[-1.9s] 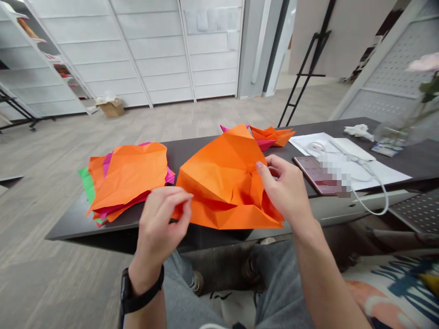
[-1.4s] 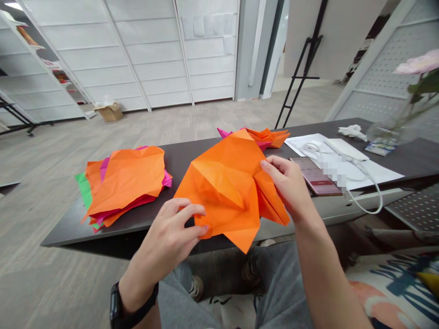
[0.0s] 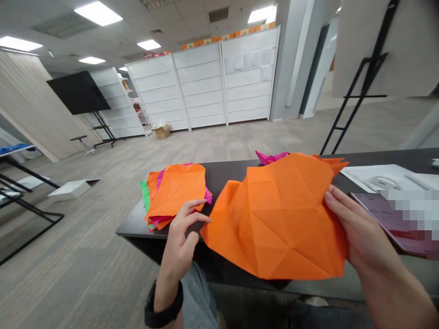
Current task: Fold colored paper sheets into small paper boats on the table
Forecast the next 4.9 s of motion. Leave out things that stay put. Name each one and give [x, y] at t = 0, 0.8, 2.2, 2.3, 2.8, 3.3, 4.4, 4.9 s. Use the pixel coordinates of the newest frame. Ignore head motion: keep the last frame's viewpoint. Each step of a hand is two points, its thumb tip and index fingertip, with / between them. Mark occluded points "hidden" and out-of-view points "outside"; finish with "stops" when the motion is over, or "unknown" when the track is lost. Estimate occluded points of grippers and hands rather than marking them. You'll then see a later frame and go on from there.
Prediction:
orange paper sheet: [285, 218] [304, 237] [166, 185] [168, 188] [174, 189] stops
red paper boat: [289, 171] [289, 171] [289, 171] [289, 171] [289, 171] [289, 171] [241, 229] [238, 223]
left hand: [196, 226]/[209, 224] [255, 238]/[247, 221] [167, 205]/[146, 199] [169, 204]/[146, 199] [183, 208]/[183, 199] [193, 213]/[192, 205] [237, 235]/[233, 212] [233, 223]/[225, 217]

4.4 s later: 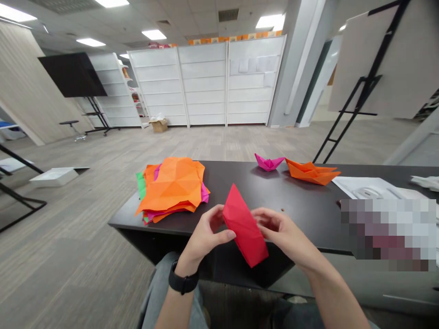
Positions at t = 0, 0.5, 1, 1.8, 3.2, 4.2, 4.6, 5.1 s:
red paper boat: [244, 226] [242, 220] [241, 237] [253, 212] [255, 199] [232, 212] [241, 210] [230, 211]
left hand: [237, 232]/[234, 210] [234, 220]/[226, 214] [221, 225]/[236, 224] [229, 223]/[223, 197] [211, 207]/[206, 200] [215, 204]/[210, 195] [214, 206]/[209, 199] [191, 209]/[190, 196]
right hand: [247, 225]/[242, 222] [258, 209]/[263, 220] [255, 215]/[258, 221] [277, 219]/[279, 223] [295, 210]/[308, 218] [255, 203]/[255, 199] [265, 202]/[264, 199] [277, 215]/[273, 206]

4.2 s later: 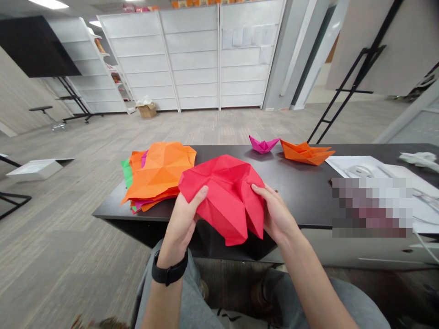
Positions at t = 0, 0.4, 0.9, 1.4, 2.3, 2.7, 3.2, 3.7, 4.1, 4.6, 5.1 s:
red paper boat: [225, 196] [235, 193] [224, 194] [166, 167] [146, 170] [152, 169] [155, 174] stops
magenta paper boat: [263, 144] [263, 144] [263, 144] [263, 144] [263, 144] [263, 144] [263, 144] [263, 144] [264, 142] [239, 199] [240, 214]
left hand: [206, 188]/[201, 179] [205, 191]/[200, 183] [179, 195]/[178, 181] [130, 188]/[128, 186] [143, 189]/[137, 192] [151, 195]/[139, 195] [176, 197]/[170, 190] [178, 203]/[167, 191] [190, 198]/[186, 183] [229, 208]/[221, 186] [247, 227]/[243, 210]
right hand: [250, 185]/[250, 182] [260, 183]/[258, 181] [273, 196]/[268, 188] [202, 139]/[206, 142] [166, 142]/[165, 139] [161, 170]/[170, 158] [162, 173]/[171, 162] [200, 141]/[202, 133] [245, 152]/[249, 147] [259, 211]/[253, 208] [264, 222]/[260, 197]

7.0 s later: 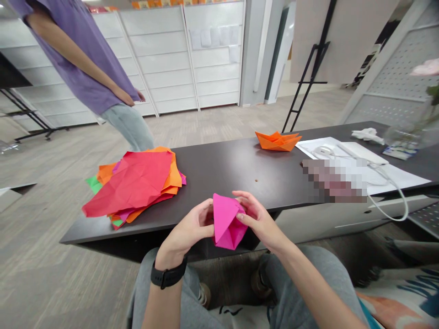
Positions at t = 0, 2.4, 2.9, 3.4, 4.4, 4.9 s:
magenta paper boat: [228, 221] [227, 201] [250, 210] [238, 209] [238, 217] [236, 189]
right hand: [234, 214]/[232, 195] [254, 200]/[264, 187] [233, 201]/[251, 172] [260, 199]/[260, 171] [259, 207]/[254, 197] [266, 173]/[261, 177]

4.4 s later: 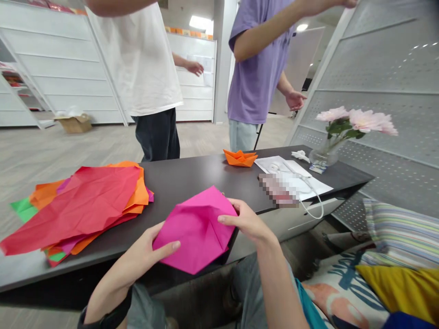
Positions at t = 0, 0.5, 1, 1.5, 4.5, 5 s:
magenta paper boat: [195, 229] [198, 204] [199, 212] [187, 215] [88, 196] [88, 196]
orange paper boat: [240, 160] [240, 160] [240, 160] [240, 160] [233, 158] [186, 241]
left hand: [184, 241]/[182, 228] [186, 239]/[191, 224] [173, 214]/[171, 205] [145, 224]/[141, 215] [227, 275]/[234, 264] [187, 252]/[180, 239]
right hand: [217, 218]/[215, 210] [225, 188]/[222, 192] [232, 188]/[231, 187] [239, 211]/[233, 198] [232, 163]/[232, 161] [201, 249]/[200, 235]

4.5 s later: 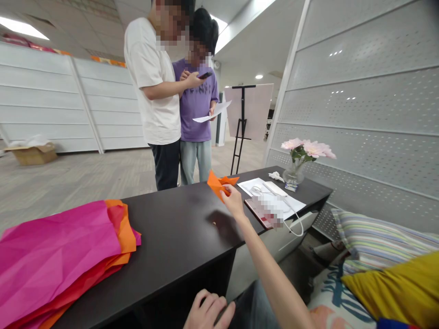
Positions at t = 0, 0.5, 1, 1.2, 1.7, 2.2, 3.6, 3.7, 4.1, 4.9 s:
orange paper boat: [219, 186] [182, 287] [185, 284] [181, 301] [188, 284] [190, 276] [189, 282] [184, 285] [188, 301] [170, 274]
left hand: [227, 321]/[232, 305] [182, 302]/[172, 286] [179, 301]/[174, 276] [158, 311]/[172, 287] [167, 286]/[176, 279] [162, 286]/[156, 281] [191, 310]/[187, 285] [187, 321]/[187, 290] [177, 328]/[178, 295] [147, 283]/[143, 279]
right hand: [219, 192]/[219, 189] [199, 295]/[195, 277] [196, 288]/[200, 278] [199, 295]/[203, 289] [206, 272]/[205, 274] [211, 263]/[210, 264] [204, 267]/[194, 269] [203, 283]/[194, 280] [206, 270]/[198, 269] [202, 303]/[208, 292]

